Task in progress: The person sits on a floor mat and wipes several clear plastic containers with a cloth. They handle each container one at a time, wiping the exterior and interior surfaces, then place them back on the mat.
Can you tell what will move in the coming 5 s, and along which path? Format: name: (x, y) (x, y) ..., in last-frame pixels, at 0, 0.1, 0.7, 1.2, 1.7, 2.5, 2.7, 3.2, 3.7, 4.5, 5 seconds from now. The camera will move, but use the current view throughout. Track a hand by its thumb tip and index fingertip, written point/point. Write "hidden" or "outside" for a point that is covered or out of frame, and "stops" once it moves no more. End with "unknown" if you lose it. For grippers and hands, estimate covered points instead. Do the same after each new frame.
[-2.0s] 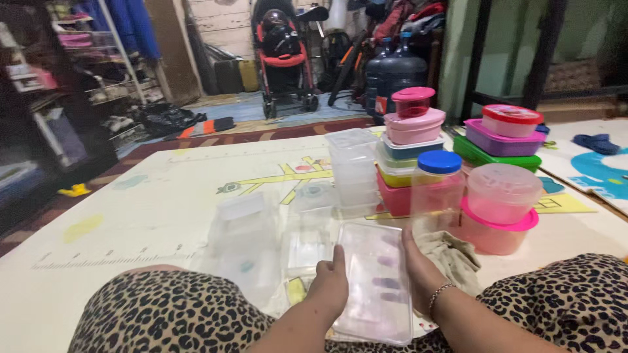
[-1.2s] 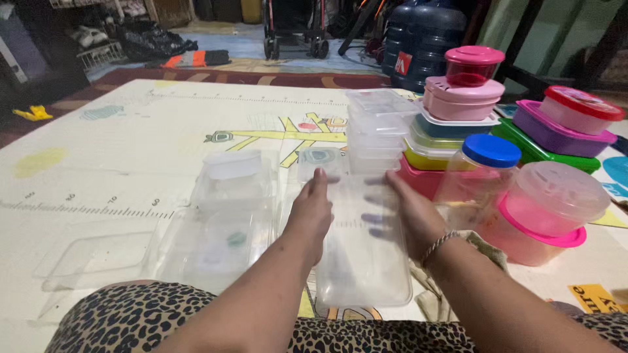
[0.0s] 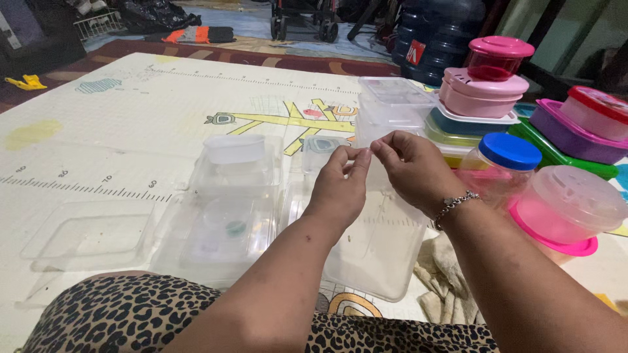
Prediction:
clear rectangular plastic container: (375, 233) (375, 235) (341, 177) (294, 162) (296, 163) (311, 173) (299, 186) (303, 195) (294, 193) (322, 202) (375, 205)
clear plastic lid: (376, 230) (376, 232) (339, 174) (287, 159) (284, 161) (303, 171) (298, 181) (312, 189) (393, 232) (385, 240) (385, 240)
left hand: (369, 153)/(367, 159) (366, 154)/(365, 160) (297, 145)/(299, 162) (254, 159)/(269, 177) (258, 164)/(264, 171) (271, 169)/(277, 177) (287, 172)/(290, 191) (289, 182)/(292, 190) (270, 178)/(293, 192) (304, 198)/(300, 189) (269, 171)/(288, 174)
right hand: (374, 146)/(376, 155) (375, 148)/(379, 157) (379, 152)/(369, 173) (319, 185)/(318, 193) (313, 192)/(311, 199) (287, 223)/(313, 177) (293, 195)/(315, 179) (327, 200)/(329, 188) (420, 233)/(433, 222) (398, 213)/(402, 212) (381, 223)/(370, 216)

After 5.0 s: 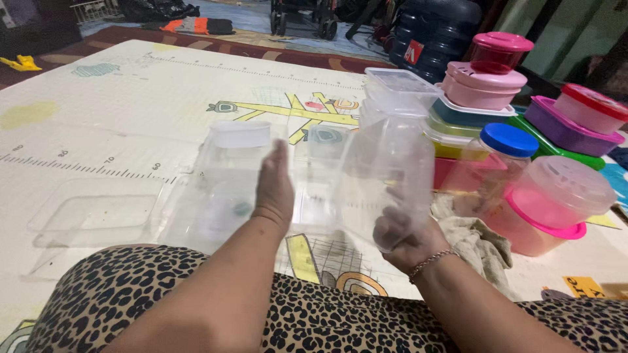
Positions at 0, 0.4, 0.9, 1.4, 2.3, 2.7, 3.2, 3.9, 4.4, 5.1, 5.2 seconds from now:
clear rectangular plastic container: (385, 184) (341, 226) (358, 218) (354, 221) (357, 224) (329, 251) (326, 251) (347, 254) stops
clear plastic lid: (216, 211) (216, 211) (216, 211) (216, 211) (216, 211) (216, 211) (226, 206) (219, 205) (231, 208) (255, 170) (248, 147)
left hand: (291, 142)/(303, 152) (280, 146)/(295, 156) (312, 153)/(328, 164) (318, 155)/(333, 166) (266, 199)/(251, 208) (259, 222)/(253, 215) (259, 217)/(249, 207) (246, 223)/(238, 217) (259, 232)/(255, 226) (256, 154)/(243, 147) (258, 127)/(241, 126)
right hand: (391, 199)/(380, 193) (374, 214)/(364, 212) (373, 210)/(370, 215) (377, 209)/(373, 221) (383, 212)/(376, 210) (349, 273)/(348, 264) (344, 270)/(341, 263) (356, 227)/(357, 226) (365, 229)/(366, 227) (460, 256)/(474, 251) (474, 230)/(487, 233)

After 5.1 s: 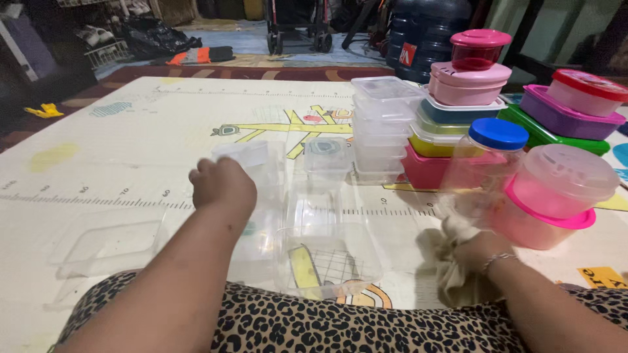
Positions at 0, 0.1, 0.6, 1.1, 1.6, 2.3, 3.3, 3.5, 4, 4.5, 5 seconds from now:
clear plastic lid: (238, 191) (228, 170) (367, 154) (388, 161) (378, 169) (425, 119) (318, 159) (327, 166) (327, 181) (326, 206) (325, 250)
beige cloth: (463, 257) (474, 244) (401, 175) (421, 195) (432, 203) (461, 178) (406, 217) (414, 215) (480, 257) stops
left hand: (236, 176)/(225, 170) (235, 151)/(220, 151) (367, 116)/(402, 119) (375, 138)/(379, 136) (354, 135)/(370, 131) (416, 92)/(397, 135) (290, 135)/(382, 153) (299, 133)/(377, 162) (293, 154)/(365, 184) (279, 175)/(302, 187) (273, 252)/(268, 258)
right hand: (455, 256)/(469, 249) (465, 228)/(479, 230) (374, 123)/(374, 105) (401, 139)/(417, 116) (426, 147)/(413, 150) (425, 82)/(414, 86) (368, 187)/(379, 155) (396, 206)/(397, 168) (402, 191)/(400, 201) (366, 223)/(364, 221) (364, 243)/(372, 240)

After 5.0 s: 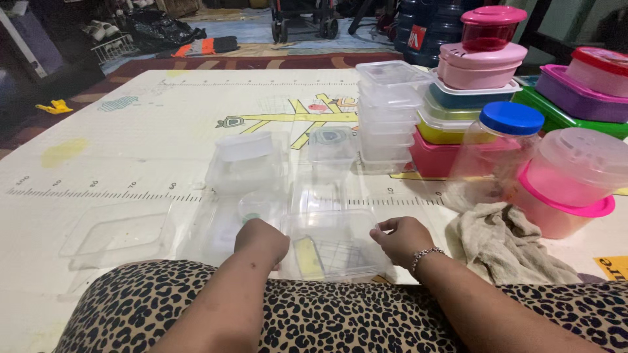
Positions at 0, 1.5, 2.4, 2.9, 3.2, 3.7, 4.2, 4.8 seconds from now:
clear rectangular plastic container: (334, 252) (327, 208) (332, 224) (344, 210) (303, 184) (287, 188) (303, 125) (317, 127)
clear plastic lid: (332, 240) (332, 199) (340, 218) (350, 205) (307, 178) (293, 183) (305, 112) (317, 115)
left hand: (279, 242)/(275, 249) (260, 172)/(286, 178) (283, 169)/(305, 177) (310, 181)/(315, 190) (261, 172)/(275, 184) (248, 180)/(268, 199) (260, 193)/(275, 211) (268, 201)/(282, 211)
right hand: (371, 232)/(379, 229) (398, 179)/(365, 194) (373, 151)/(350, 166) (395, 143)/(367, 157) (334, 189)/(328, 197) (315, 205)/(318, 213) (320, 136)/(337, 167) (328, 129)/(348, 149)

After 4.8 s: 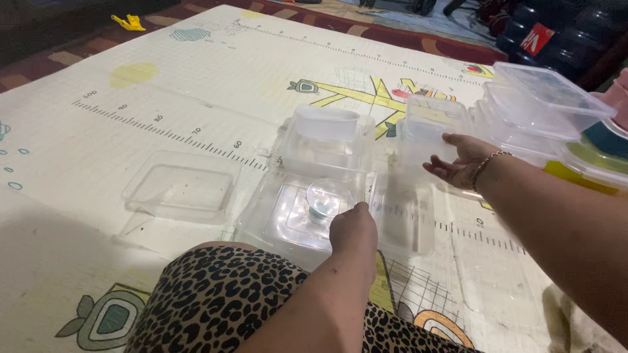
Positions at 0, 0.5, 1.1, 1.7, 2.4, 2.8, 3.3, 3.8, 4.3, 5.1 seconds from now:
clear rectangular plastic container: (434, 132) (451, 140) stops
clear plastic lid: (437, 117) (455, 123) stops
beige cloth: (574, 324) (576, 327) (578, 331) (578, 334) (592, 245) (517, 271) (528, 265) (584, 300) (498, 275) (520, 269)
deep clear plastic container: (180, 194) (180, 194) (180, 194) (218, 152) (421, 136) (555, 186) outside (584, 241) (606, 176) (494, 200)
left hand: (363, 208)/(370, 222) (354, 208)/(360, 223) (277, 192)/(246, 195) (269, 176)/(256, 169) (399, 147)/(402, 158) (577, 162)/(523, 200) (626, 147)/(572, 196) (547, 193)/(485, 211) (522, 167)/(498, 205) (560, 175)/(459, 171)
right hand: (446, 138)/(455, 167) (477, 196)/(474, 202) (571, 302)/(610, 289) (622, 313)/outside outside outside outside outside outside/(612, 175) outside/(593, 204)

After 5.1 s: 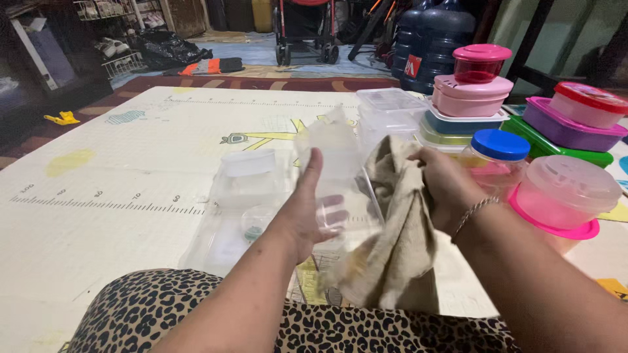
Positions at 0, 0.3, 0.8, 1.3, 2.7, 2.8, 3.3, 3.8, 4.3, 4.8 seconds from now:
beige cloth: (394, 230) (401, 221) (405, 252) (391, 256) (276, 243) (257, 237) (284, 245) (232, 231) (231, 234) (254, 231)
deep clear plastic container: (337, 181) (374, 185) (336, 152) (343, 166) (226, 158) (223, 168) (227, 161) (214, 169) (226, 161) (231, 181)
left hand: (317, 151)/(309, 168) (350, 158)/(368, 177) (310, 122)/(347, 149) (318, 140)/(347, 160) (207, 137)/(203, 135) (209, 140)/(212, 146) (202, 138)/(211, 148) (184, 154)/(218, 166) (190, 161)/(211, 188) (195, 166)/(233, 179)
right hand: (403, 153)/(387, 167) (372, 148)/(362, 159) (349, 172)/(339, 177) (330, 174)/(333, 184) (242, 207)/(249, 193) (235, 184)/(244, 184) (247, 193)/(251, 200) (213, 211)/(208, 206) (212, 235)/(207, 210) (238, 234)/(227, 211)

